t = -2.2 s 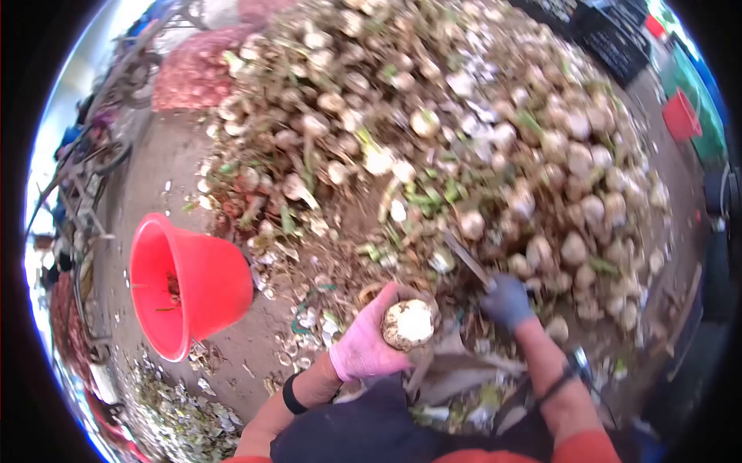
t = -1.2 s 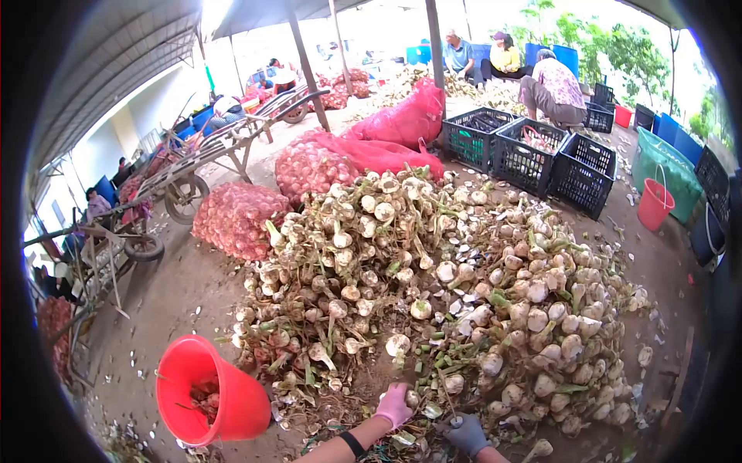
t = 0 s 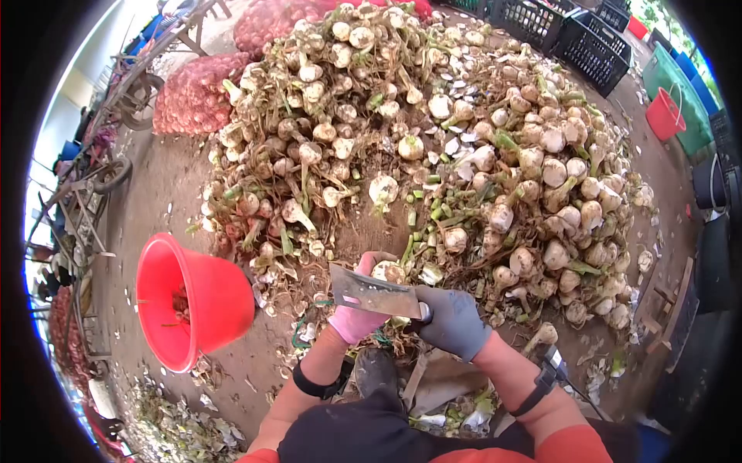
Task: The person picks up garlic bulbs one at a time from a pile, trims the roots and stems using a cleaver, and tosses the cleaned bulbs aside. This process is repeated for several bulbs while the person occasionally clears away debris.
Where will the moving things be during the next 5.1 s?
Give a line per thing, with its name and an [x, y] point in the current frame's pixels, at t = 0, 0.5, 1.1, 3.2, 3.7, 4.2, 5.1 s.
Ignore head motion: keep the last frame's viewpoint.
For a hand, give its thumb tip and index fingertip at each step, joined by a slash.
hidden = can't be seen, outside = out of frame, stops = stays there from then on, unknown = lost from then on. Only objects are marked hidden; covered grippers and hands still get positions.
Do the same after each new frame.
steel cleaver: [374, 294] [389, 308] [395, 295] [380, 323] [417, 276] [411, 280] [437, 252]
small garlic bulb with thin stem: [388, 274] [397, 286] [347, 268] hidden hidden hidden hidden
garlic bulb with pale stem: [292, 212] [292, 212] [292, 212] [386, 292] [381, 287] [393, 303] [356, 278]
left hand: [408, 299]/[394, 260] [409, 309]/[396, 280] [369, 277]/[366, 262] [410, 327]/[386, 275] [411, 307]/[385, 266] [422, 324]/[395, 284] [371, 284]/[379, 278]
right hand: [409, 322]/[412, 301] [425, 304]/[427, 297] [417, 315]/[422, 303] [412, 327]/[414, 315] [441, 308]/[437, 290] [435, 299]/[435, 290] [444, 291]/[449, 284]

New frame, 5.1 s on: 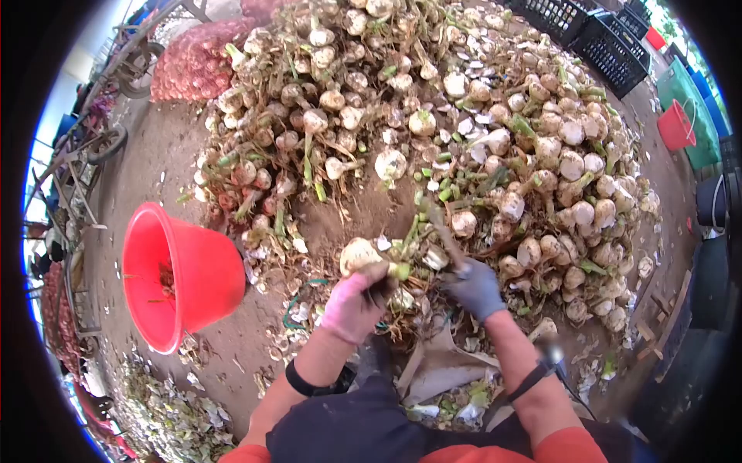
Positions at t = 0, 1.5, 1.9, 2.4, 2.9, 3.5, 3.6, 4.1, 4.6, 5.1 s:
steel cleaver: [444, 235] [383, 310] [444, 235] [393, 280] [462, 256] [456, 237] [439, 234] [416, 275] [411, 283] [382, 294]
large garlic bulb with green stem: [391, 164] [397, 269] [396, 275] [371, 242] [417, 198] [624, 162] stops
small garlic bulb with dry stem: [335, 168] [335, 168] [335, 168] [335, 168] [335, 168] [353, 210] [367, 228] [388, 273] [374, 256] [399, 267]
left hand: [375, 267]/[385, 260] [419, 300]/[395, 249] [425, 306]/[398, 250] [367, 254]/[383, 245] [432, 221]/[428, 185] [368, 219]/[360, 201] [374, 238]/[372, 219] [410, 294]/[400, 258] [399, 278]/[375, 238] [425, 300]/[404, 241]
right hand: [449, 277]/[454, 270] [417, 309]/[427, 299] [463, 270]/[465, 257] [418, 304]/[421, 283] [448, 273]/[454, 272] [440, 273]/[446, 271] [435, 281]/[442, 278] [434, 298]/[436, 284] [421, 318]/[426, 306] [425, 314]/[428, 301]

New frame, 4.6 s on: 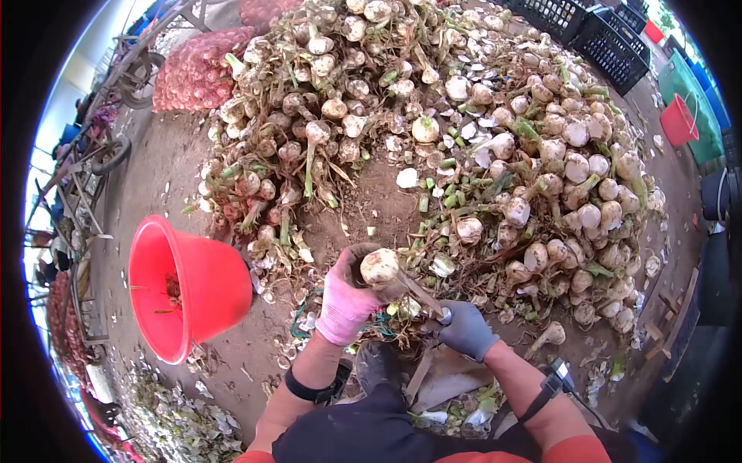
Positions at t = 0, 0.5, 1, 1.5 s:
steel cleaver: [417, 292] [389, 304] [461, 244] [486, 235]
small garlic bulb with dry stem: [379, 267] [406, 278] [402, 281] hidden
left hand: [405, 288]/[380, 249] [431, 310]/[409, 252] [426, 314]/[408, 273] [432, 136]/[432, 106]
right hand: [428, 326]/[433, 314] [432, 324]/[434, 310] [467, 285]/[467, 273] [464, 269]/[466, 272]

